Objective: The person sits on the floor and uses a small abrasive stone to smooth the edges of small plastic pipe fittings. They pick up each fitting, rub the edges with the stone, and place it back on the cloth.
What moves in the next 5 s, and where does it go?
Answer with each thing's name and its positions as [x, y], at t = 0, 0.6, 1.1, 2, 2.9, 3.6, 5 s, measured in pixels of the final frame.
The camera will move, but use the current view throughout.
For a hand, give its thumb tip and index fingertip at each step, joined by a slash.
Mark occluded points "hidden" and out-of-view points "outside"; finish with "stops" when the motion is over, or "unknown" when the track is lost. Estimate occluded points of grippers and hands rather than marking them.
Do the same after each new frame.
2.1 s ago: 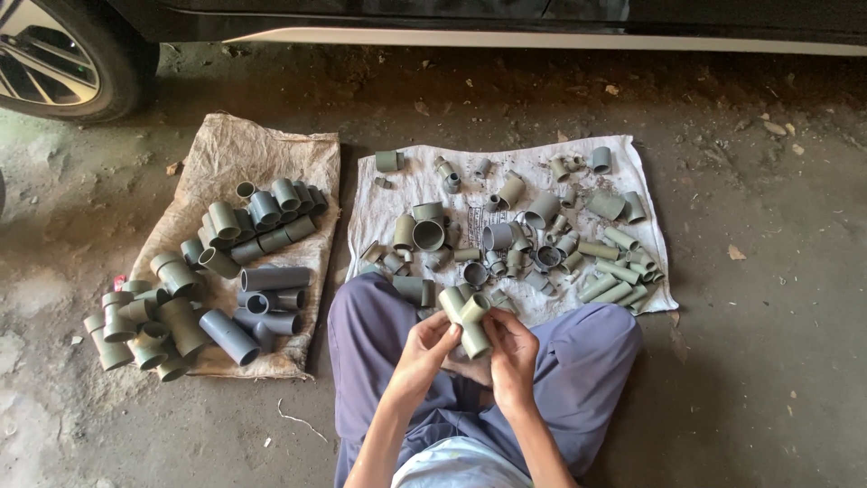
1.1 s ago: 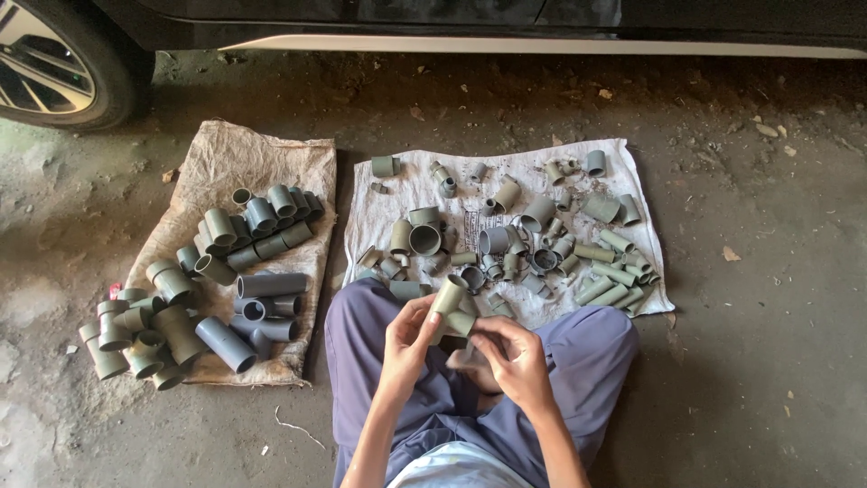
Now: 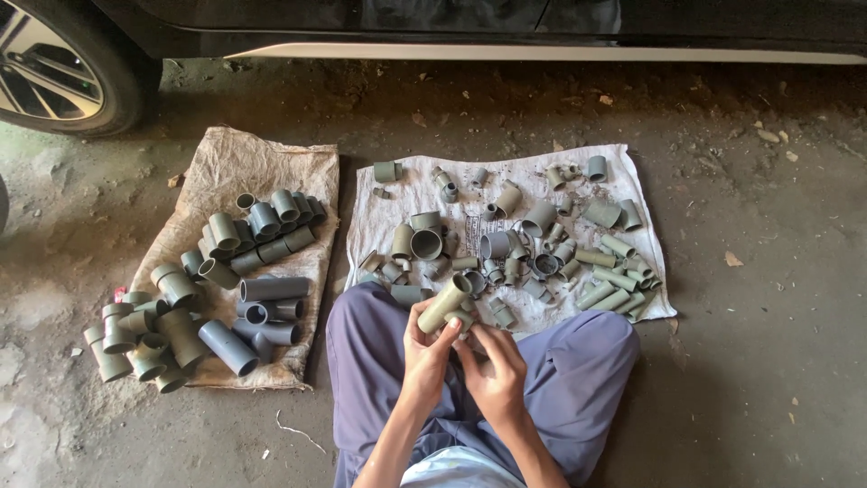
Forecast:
pale green plastic tee fitting: [444, 305] [446, 311] [459, 302] [471, 294] [471, 296] [481, 288] [471, 286]
grey-brown rag: [467, 347] [453, 359] [455, 364] [464, 373] [471, 359] [470, 356] [466, 351]
left hand: [457, 322]/[441, 306] [455, 332]/[440, 310] [462, 327]/[439, 298] [473, 323]/[474, 321] [480, 318]/[473, 318] [479, 316]/[480, 315] [481, 306]/[479, 311]
right hand: [458, 341]/[470, 324] [461, 349]/[452, 343] [465, 341]/[455, 330] [475, 343]/[467, 326] [471, 339]/[462, 317] [477, 334]/[471, 312] [478, 328]/[467, 327]

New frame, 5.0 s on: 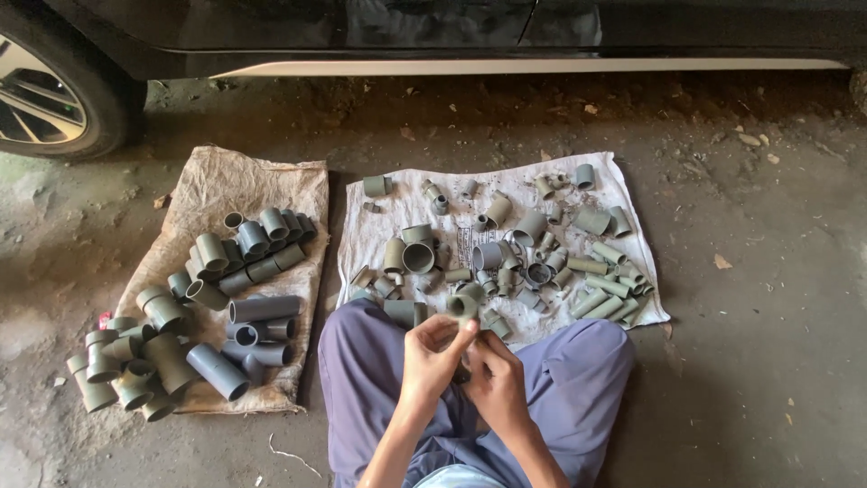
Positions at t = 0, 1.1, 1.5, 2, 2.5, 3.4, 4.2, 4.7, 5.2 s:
pale green plastic tee fitting: [465, 304] [440, 291] [449, 305] [454, 328] [469, 328] [469, 317] [473, 315] [471, 305] [475, 305]
grey-brown rag: [462, 370] [463, 409] [473, 360] [463, 380] [457, 399] [470, 389] [468, 382] [456, 414] [468, 401]
left hand: [476, 324]/[474, 328] [446, 313]/[465, 319] [450, 325]/[447, 314] [443, 349]/[439, 316] [461, 352]/[456, 297] [483, 347]/[460, 345] [482, 342]/[467, 312] [470, 325]/[467, 319] [476, 321]/[485, 320]
right hand: [474, 346]/[462, 345] [478, 380]/[462, 350] [493, 352]/[489, 321] [473, 371]/[462, 364] [463, 375]/[466, 399] [486, 366]/[484, 355] [470, 360]/[464, 365] [469, 352]/[458, 355] [472, 346]/[471, 361]

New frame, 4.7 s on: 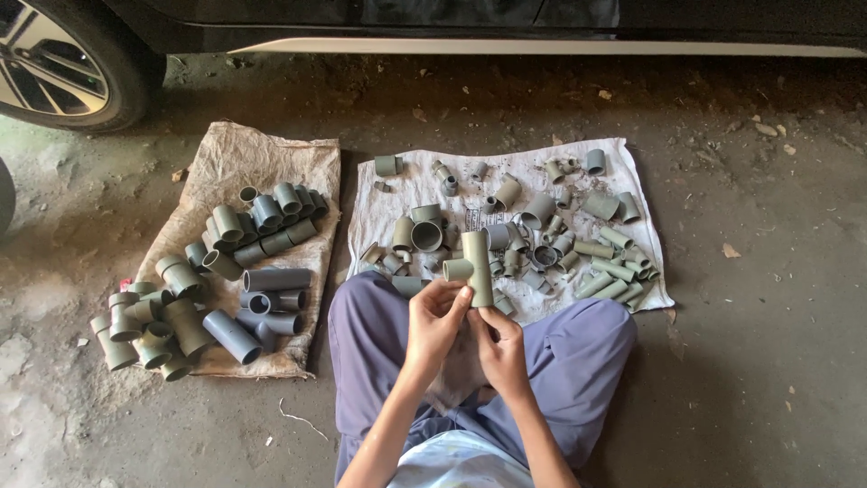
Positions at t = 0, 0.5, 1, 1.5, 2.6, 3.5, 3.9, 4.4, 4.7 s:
pale green plastic tee fitting: [475, 270] [478, 268] [478, 267] [477, 265] [462, 272] [416, 249] [448, 300] [431, 284] [453, 272]
grey-brown rag: [458, 370] [469, 357] [468, 357] [462, 344] [448, 362] [456, 356] [478, 325] [452, 349] [457, 340]
left hand: [473, 288]/[471, 283] [479, 284]/[489, 284] [481, 288]/[477, 279] [483, 297]/[468, 279] [458, 297]/[471, 292] [413, 269]/[432, 284] [427, 318]/[436, 307] [425, 281]/[411, 242] [454, 291]/[435, 261]
right hand: [472, 313]/[461, 316] [474, 307]/[473, 321] [462, 310]/[449, 316] [466, 305]/[452, 313] [458, 319]/[449, 317] [467, 326]/[453, 299] [492, 305]/[485, 285] [461, 318]/[449, 306] [452, 320]/[447, 298]

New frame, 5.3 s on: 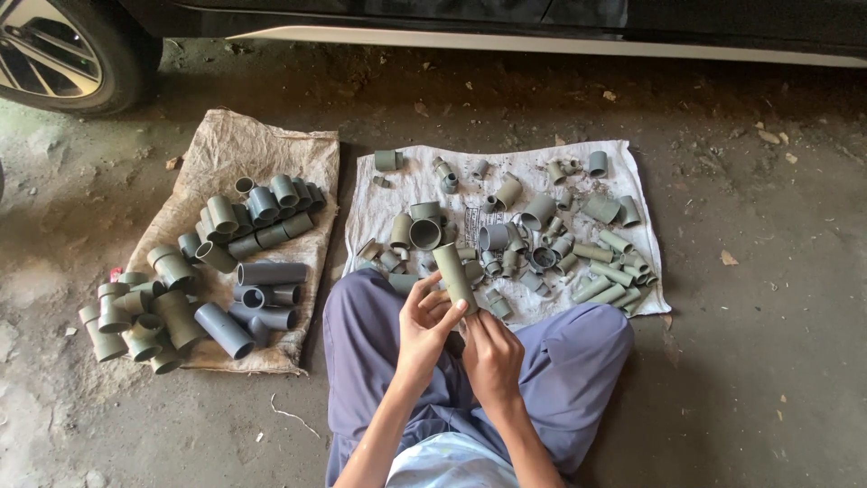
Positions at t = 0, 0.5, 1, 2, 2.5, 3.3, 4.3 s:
grey-brown rag: [462, 336] [461, 339] [453, 351] [439, 379] [449, 390] [452, 360] [439, 356]
left hand: [463, 305]/[445, 275] [461, 303]/[444, 278] [458, 308]/[444, 281] [458, 307]/[454, 305] [465, 317]/[457, 308] [461, 293]/[472, 297] [457, 299]/[474, 288]
right hand: [466, 319]/[463, 309] [473, 322]/[468, 313] [458, 327]/[449, 316] [458, 334]/[459, 352] [463, 339]/[460, 345] [459, 321]/[451, 321] [450, 337]/[451, 350]

